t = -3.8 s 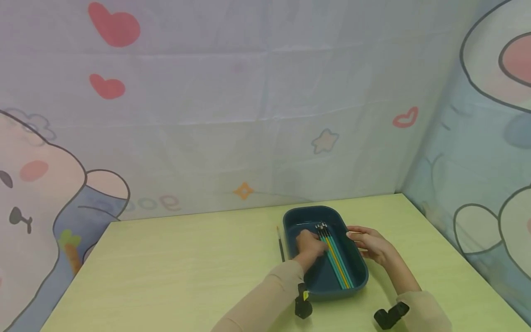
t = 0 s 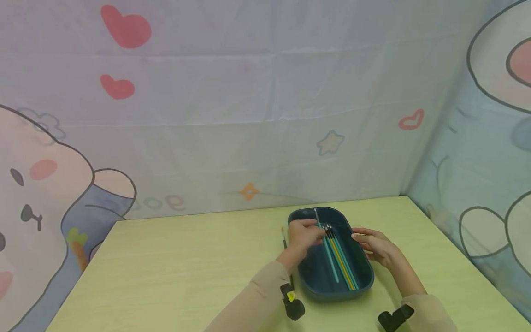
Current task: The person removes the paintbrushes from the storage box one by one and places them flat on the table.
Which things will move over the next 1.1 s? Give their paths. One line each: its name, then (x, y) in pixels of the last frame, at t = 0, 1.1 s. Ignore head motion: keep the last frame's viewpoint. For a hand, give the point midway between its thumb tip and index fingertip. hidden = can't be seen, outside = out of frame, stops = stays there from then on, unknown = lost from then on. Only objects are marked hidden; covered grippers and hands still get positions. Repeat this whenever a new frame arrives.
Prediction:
teal green paintbrush: (327, 246) (313, 245)
left hand: (315, 223) (303, 222)

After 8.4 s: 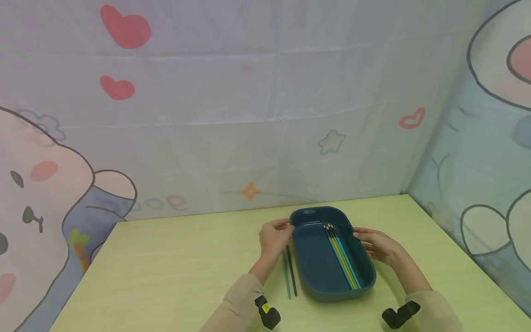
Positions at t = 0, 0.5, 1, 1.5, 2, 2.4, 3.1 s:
left hand: (288, 220) (292, 218) (300, 217) (310, 219) (318, 220) (323, 223) unknown

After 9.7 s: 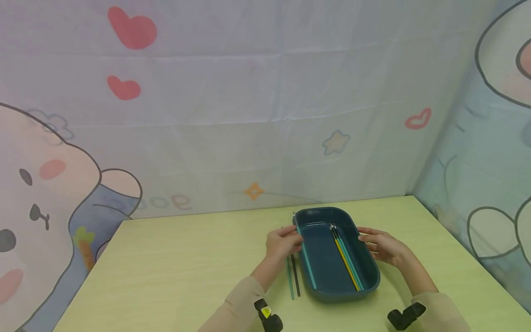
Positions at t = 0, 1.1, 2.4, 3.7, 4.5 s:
teal blue paintbrush: (304, 251) (292, 257) (284, 261) stops
left hand: (295, 229) (284, 235) (277, 239) stops

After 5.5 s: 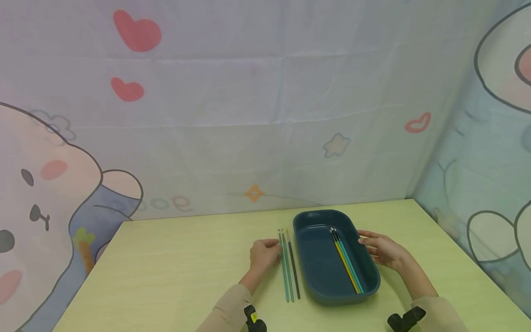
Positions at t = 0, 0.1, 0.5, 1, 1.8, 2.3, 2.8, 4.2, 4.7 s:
left hand: (276, 239) (277, 238) (278, 233) (284, 228) (293, 222) (301, 221) (310, 222) (330, 234) (333, 237)

